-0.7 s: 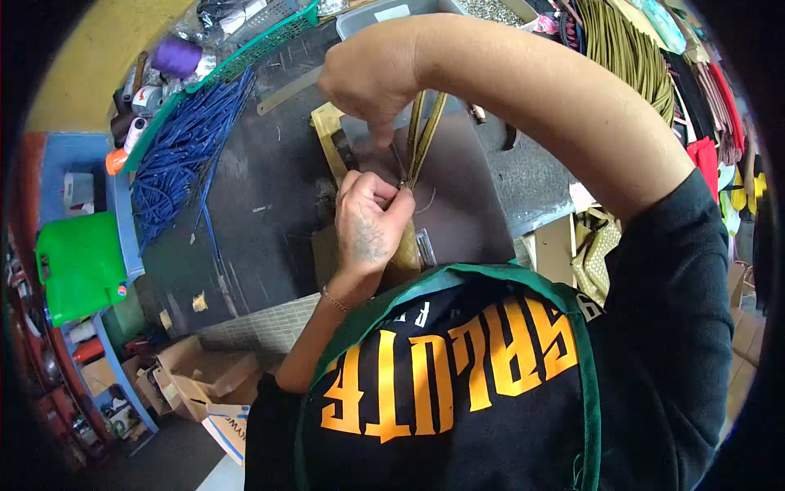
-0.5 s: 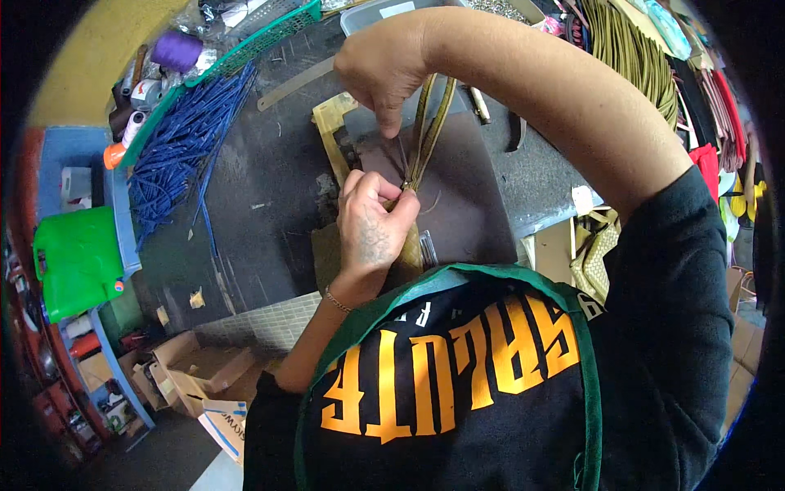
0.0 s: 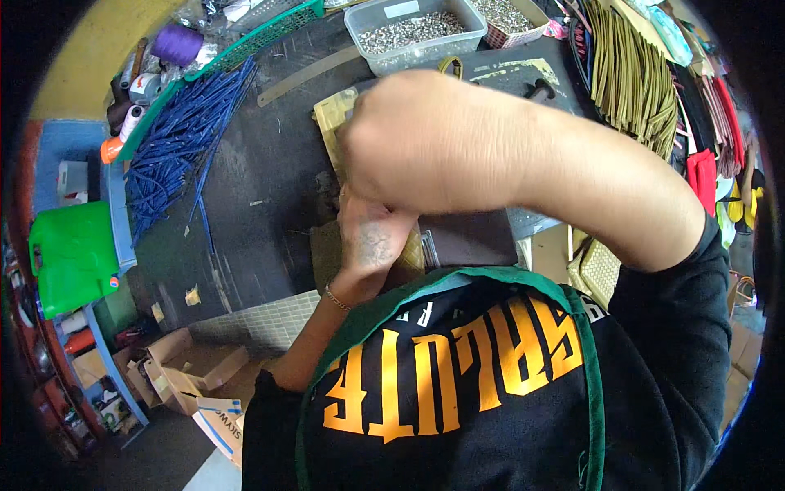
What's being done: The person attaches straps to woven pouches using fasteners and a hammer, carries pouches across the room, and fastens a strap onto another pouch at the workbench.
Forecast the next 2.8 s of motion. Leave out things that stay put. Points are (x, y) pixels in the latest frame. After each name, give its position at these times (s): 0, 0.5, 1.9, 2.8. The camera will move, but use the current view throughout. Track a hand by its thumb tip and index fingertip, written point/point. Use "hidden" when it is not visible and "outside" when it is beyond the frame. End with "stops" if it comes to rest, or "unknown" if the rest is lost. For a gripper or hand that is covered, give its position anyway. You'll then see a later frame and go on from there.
dark metal hammer with wooden handle: (540, 92) (540, 92) (537, 107) outside
slim dark punch tool: (407, 152) (410, 150) (373, 114) (403, 128)
left hand: (409, 196)/(394, 200) (412, 193)/(397, 199) (405, 149)/(407, 150) (414, 163)/(410, 162)
right hand: (385, 168)/(391, 159) (407, 131)/(403, 106) (547, 135)/(547, 104) (496, 26)/outside

